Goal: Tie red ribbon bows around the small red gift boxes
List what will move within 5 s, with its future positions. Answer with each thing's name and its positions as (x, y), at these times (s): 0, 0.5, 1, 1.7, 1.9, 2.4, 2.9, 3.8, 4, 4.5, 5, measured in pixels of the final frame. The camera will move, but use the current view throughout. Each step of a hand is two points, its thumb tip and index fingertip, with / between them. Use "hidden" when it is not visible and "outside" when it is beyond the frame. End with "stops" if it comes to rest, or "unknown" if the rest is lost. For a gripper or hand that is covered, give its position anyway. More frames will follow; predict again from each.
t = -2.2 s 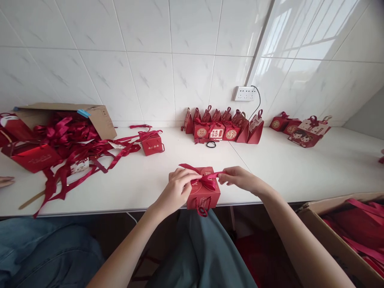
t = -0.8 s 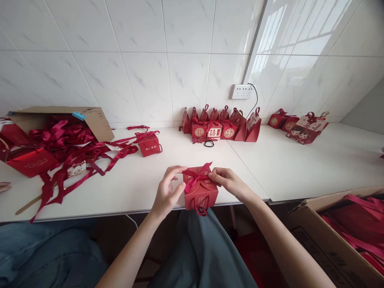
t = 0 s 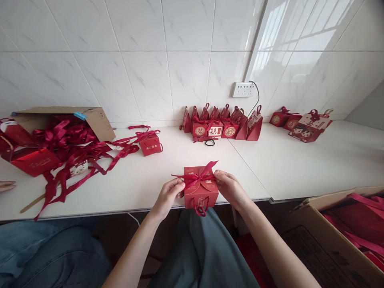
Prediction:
red gift box with ribbon bow: (200, 188) (201, 188) (202, 190) (202, 188) (202, 188) (203, 187) (204, 187) (200, 186) (200, 187) (210, 176) (211, 177)
left hand: (185, 183)/(179, 192) (186, 181)/(184, 183) (186, 184)/(204, 176) (187, 184)/(205, 177) (187, 186)/(204, 176) (188, 184)/(204, 171) (190, 184)/(203, 172) (186, 181)/(178, 192) (176, 173)/(178, 183) (167, 172)/(172, 173) (197, 169)/(199, 165)
right hand: (213, 171)/(221, 182) (206, 165)/(207, 166) (195, 169)/(198, 173) (210, 156)/(216, 164) (197, 158)/(200, 161) (210, 159)/(223, 174) (213, 170)/(220, 181) (214, 170)/(224, 182) (214, 179)/(218, 182) (235, 170)/(235, 166) (207, 187)/(229, 161)

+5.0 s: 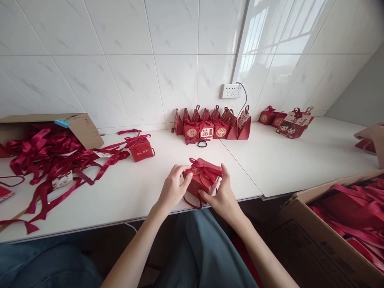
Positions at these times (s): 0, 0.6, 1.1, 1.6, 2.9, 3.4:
red gift box with ribbon bow: (204, 179) (205, 182) (231, 184) (245, 192) (265, 202) (330, 193)
left hand: (190, 172)/(191, 168) (196, 204)/(195, 208) (199, 202)/(199, 209) (237, 193)/(239, 194) (240, 191)/(248, 187) (240, 195)/(236, 181)
right hand: (200, 190)/(220, 163) (211, 201)/(220, 162) (238, 202)/(254, 167) (250, 212)/(279, 176) (269, 227)/(312, 183) outside/(333, 194)

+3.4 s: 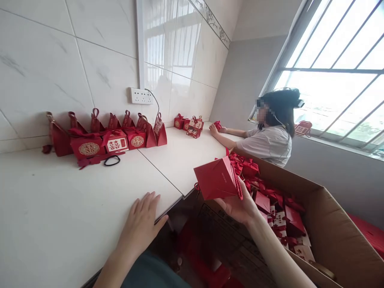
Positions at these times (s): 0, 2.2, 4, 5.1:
red gift box with gold emblem and ribbon: outside outside (77, 206) (79, 201)
left hand: (165, 213)/(161, 198) (122, 231)/(118, 206) (64, 212)/(76, 203) (39, 209)/(19, 228)
right hand: (237, 176)/(218, 180) (182, 180)/(182, 177) (90, 159)/(90, 170) (94, 170)/(103, 174)

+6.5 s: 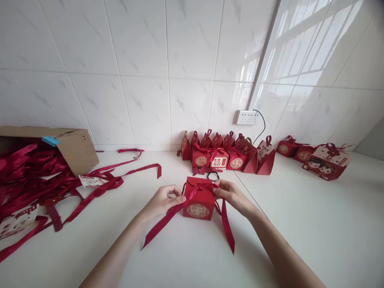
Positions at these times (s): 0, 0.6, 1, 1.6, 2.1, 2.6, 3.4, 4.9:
red gift box with gold emblem and ribbon: (199, 199) (200, 202) (197, 208) (198, 213) (198, 215) stops
left hand: (187, 198)/(178, 202) (187, 205)/(177, 210) (183, 196)/(174, 208) (182, 202)/(170, 211) (181, 204)/(177, 208) (184, 200)/(182, 205) (184, 188)/(187, 194) (195, 199)/(199, 202)
right hand: (212, 188)/(216, 192) (211, 191)/(218, 194) (211, 196)/(222, 205) (215, 199)/(224, 207) (192, 189)/(192, 195) (196, 193)/(194, 188) (197, 193)/(191, 194) (204, 194)/(206, 186)

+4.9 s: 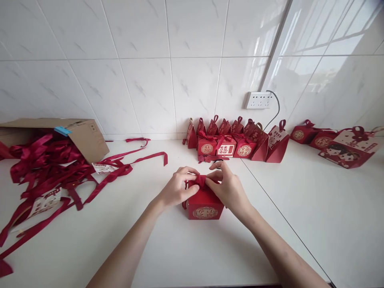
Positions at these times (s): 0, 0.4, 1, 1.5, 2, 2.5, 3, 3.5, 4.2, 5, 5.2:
red gift box with gold emblem and ribbon: (204, 200) (204, 201) (200, 204) (200, 203) (200, 203) (200, 201) (199, 199) (200, 199) (200, 198) (195, 195) (195, 195)
left hand: (200, 185)/(203, 187) (203, 180)/(205, 188) (202, 176)/(203, 186) (204, 178)/(204, 185) (200, 175)/(199, 185) (195, 177)/(185, 192) (195, 180)/(183, 189) (194, 182)/(181, 188) (192, 191)/(191, 174) (190, 185)/(195, 174) (192, 179)/(199, 182)
right hand: (209, 180)/(211, 172) (207, 178)/(210, 175) (205, 185)/(204, 187) (204, 181)/(202, 183) (210, 182)/(208, 189) (215, 176)/(222, 191) (204, 186)/(214, 195) (215, 193)/(225, 193) (220, 170)/(212, 174) (205, 183)/(217, 194) (205, 188)/(219, 197)

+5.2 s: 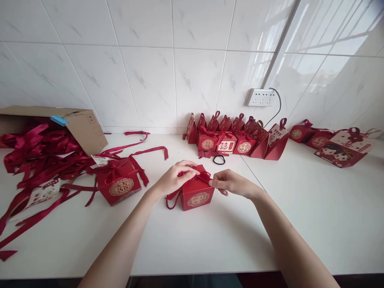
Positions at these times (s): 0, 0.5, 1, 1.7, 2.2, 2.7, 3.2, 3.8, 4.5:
red gift box with gold emblem and ribbon: (196, 189) (200, 191) (201, 191) (201, 192) (207, 200) (210, 209) (209, 207) (211, 211) (212, 209)
left hand: (195, 173)/(200, 176) (201, 176)/(201, 179) (188, 163)/(188, 163) (199, 179)/(194, 179) (203, 180)/(204, 178) (206, 176)/(198, 184) (201, 183)/(198, 184) (199, 189)/(194, 191) (197, 190)/(194, 191)
right hand: (207, 182)/(220, 190) (213, 197)/(220, 210) (196, 234)/(199, 246) (179, 204)/(180, 221) (202, 224)/(204, 243) (241, 200)/(243, 233) (219, 194)/(229, 213) (233, 194)/(231, 196) (232, 190)/(230, 197)

